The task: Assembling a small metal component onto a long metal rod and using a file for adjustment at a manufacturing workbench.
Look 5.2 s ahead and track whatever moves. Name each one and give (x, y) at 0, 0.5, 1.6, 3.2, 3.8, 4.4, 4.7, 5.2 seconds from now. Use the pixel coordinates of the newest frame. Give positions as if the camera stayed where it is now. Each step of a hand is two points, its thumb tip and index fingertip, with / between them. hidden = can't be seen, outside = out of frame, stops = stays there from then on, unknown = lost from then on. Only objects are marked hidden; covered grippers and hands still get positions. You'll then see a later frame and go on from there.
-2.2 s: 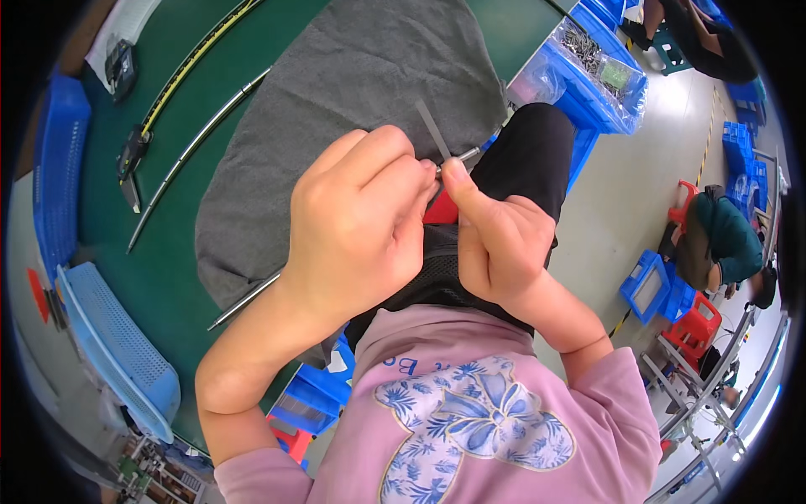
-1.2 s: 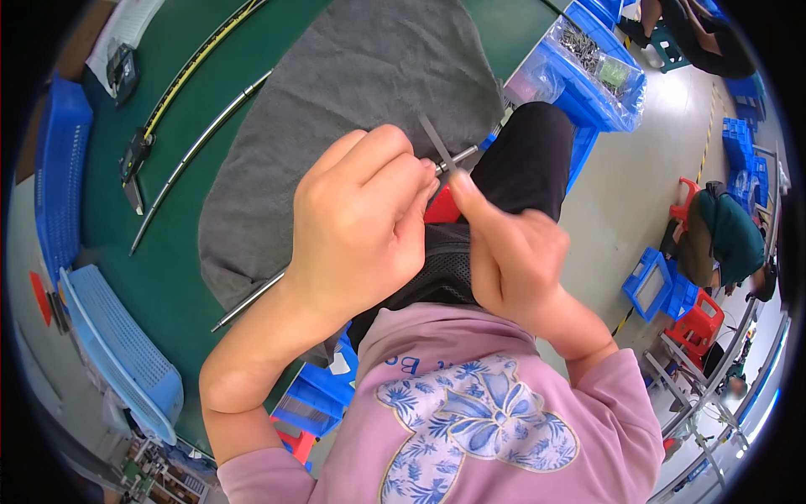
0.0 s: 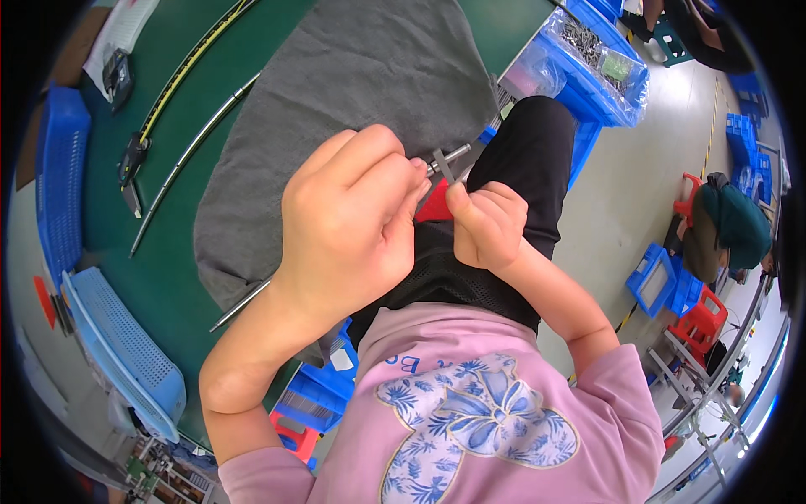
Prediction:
flat metal file: (448, 174) (425, 122) (415, 107) (437, 174) (441, 167) (419, 123) (435, 156) (420, 131)
right hand: (456, 196)/(443, 174) (453, 201)/(430, 154) (455, 189)/(425, 135) (454, 202)/(439, 178) (460, 206)/(445, 176) (462, 207)/(434, 158) (468, 219)/(442, 171) (459, 207)/(435, 168)

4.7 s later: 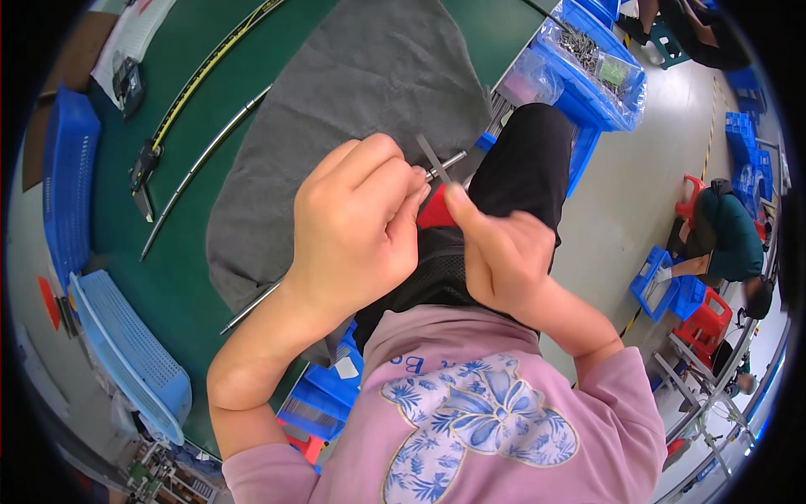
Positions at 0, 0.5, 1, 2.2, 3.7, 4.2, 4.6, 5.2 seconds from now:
long steel rod with collar: (271, 290) (266, 292) (261, 299) (383, 200) (272, 246) (326, 194) (268, 229) (283, 227)
flat metal file: (437, 165) (423, 141) (435, 170) (475, 126) (461, 179) (472, 97) (483, 104) (449, 155)
left hand: (413, 189)/(410, 191) (410, 191)/(407, 190) (409, 178)/(405, 185) (401, 191)/(401, 186) (98, 258)/(107, 243) (307, 289)/(306, 254) (412, 178)/(411, 165) (418, 176)/(420, 171)
right hand: (469, 226)/(443, 179) (461, 214)/(437, 176) (455, 207)/(439, 181) (447, 160)/(452, 152) (442, 234)/(439, 247) (451, 140)/(452, 162) (465, 151)/(468, 138) (467, 219)/(459, 180)

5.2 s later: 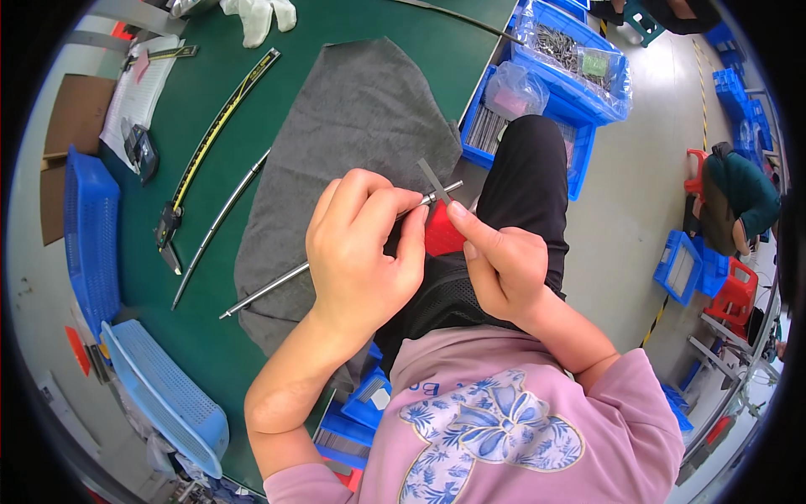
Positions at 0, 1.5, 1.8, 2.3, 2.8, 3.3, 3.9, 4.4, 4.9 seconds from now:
long steel rod with collar: (298, 271) (311, 277) stops
flat metal file: (438, 186) (433, 176) (433, 176) (434, 180) (453, 211) (432, 174) (435, 166) (440, 168) (458, 206)
right hand: (466, 242)/(448, 208) (473, 250)/(445, 202) (476, 254)/(446, 201) (479, 255)/(451, 209) (489, 262)/(459, 224) (466, 242)/(442, 206) (465, 238)/(439, 200) (463, 235)/(440, 200) (496, 258)/(466, 220)

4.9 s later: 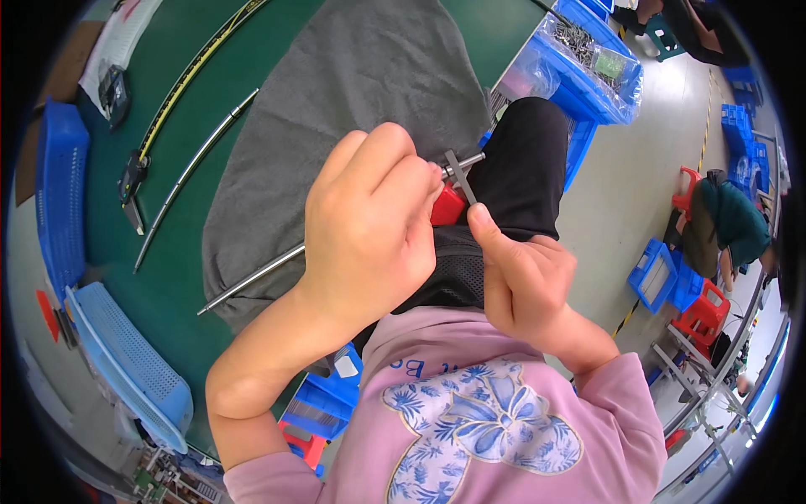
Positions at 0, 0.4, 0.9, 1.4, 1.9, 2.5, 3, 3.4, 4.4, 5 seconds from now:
long steel rod with collar: (295, 252) (292, 255) (294, 255) (290, 260) (291, 259) (289, 262) (286, 265) (283, 267) (284, 266) (289, 265)
flat metal file: (463, 183) (436, 136) (461, 190) (447, 157) (438, 143) (427, 130) (454, 194) (476, 210) (446, 174) (452, 176)
left hand: (425, 178)/(420, 186) (415, 186)/(420, 186) (420, 182)/(419, 185) (418, 190)/(416, 189) (417, 188)/(418, 188) (417, 188)/(414, 191) (413, 181)/(406, 190) (412, 189)/(405, 194) (415, 188)/(413, 187) (415, 189)/(417, 186)
right hand: (494, 244)/(472, 200) (476, 228)/(451, 162) (469, 239)/(457, 204) (455, 221)/(441, 183) (488, 242)/(460, 185) (470, 214)/(447, 168) (474, 228)/(463, 208) (486, 249)/(479, 223) (468, 243)/(457, 198) (468, 234)/(451, 189)

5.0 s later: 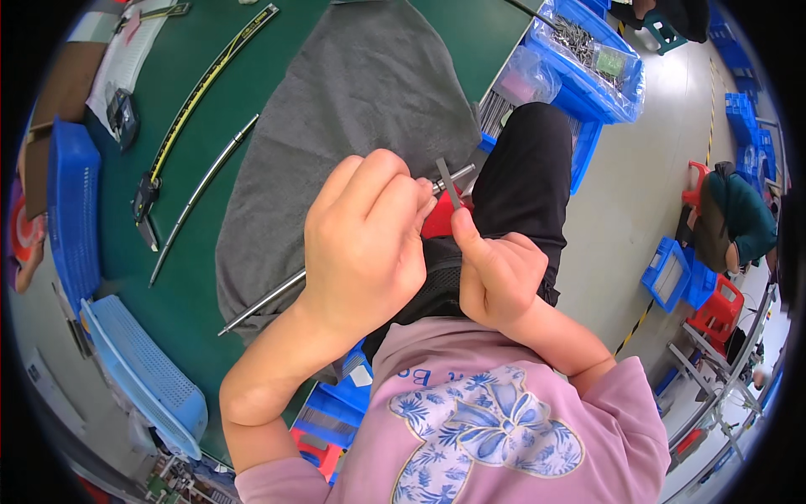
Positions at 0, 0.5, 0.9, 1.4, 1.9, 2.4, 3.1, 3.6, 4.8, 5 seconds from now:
flat metal file: (451, 188) (451, 191) (435, 157) (453, 189) (438, 166) (426, 139) (452, 188) (418, 134) (475, 203) (480, 201)
right hand: (470, 243)/(449, 200) (469, 249)/(450, 205) (472, 236)/(447, 185) (484, 249)/(461, 201) (467, 231)/(445, 193) (457, 224)/(433, 182) (468, 236)/(446, 200) (469, 220)/(434, 167) (487, 256)/(488, 218) (486, 256)/(492, 217)

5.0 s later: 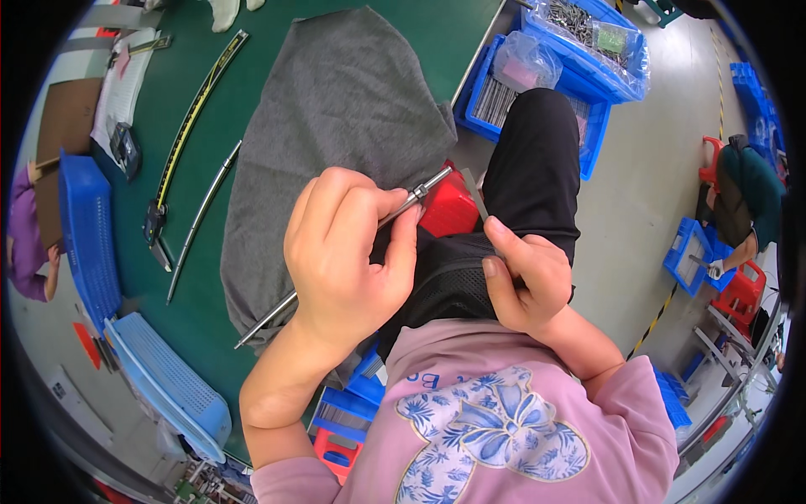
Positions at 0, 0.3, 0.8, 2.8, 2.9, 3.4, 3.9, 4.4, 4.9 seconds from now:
flat metal file: (477, 199) (486, 187) hidden (408, 153) (411, 157) (421, 156) (436, 175) (455, 205) (426, 174)
left hand: (402, 213)/(395, 209) (401, 218)/(393, 216) (405, 221)/(398, 214) (402, 208)/(406, 199) (404, 210)/(408, 202) (409, 213)/(412, 209) stops

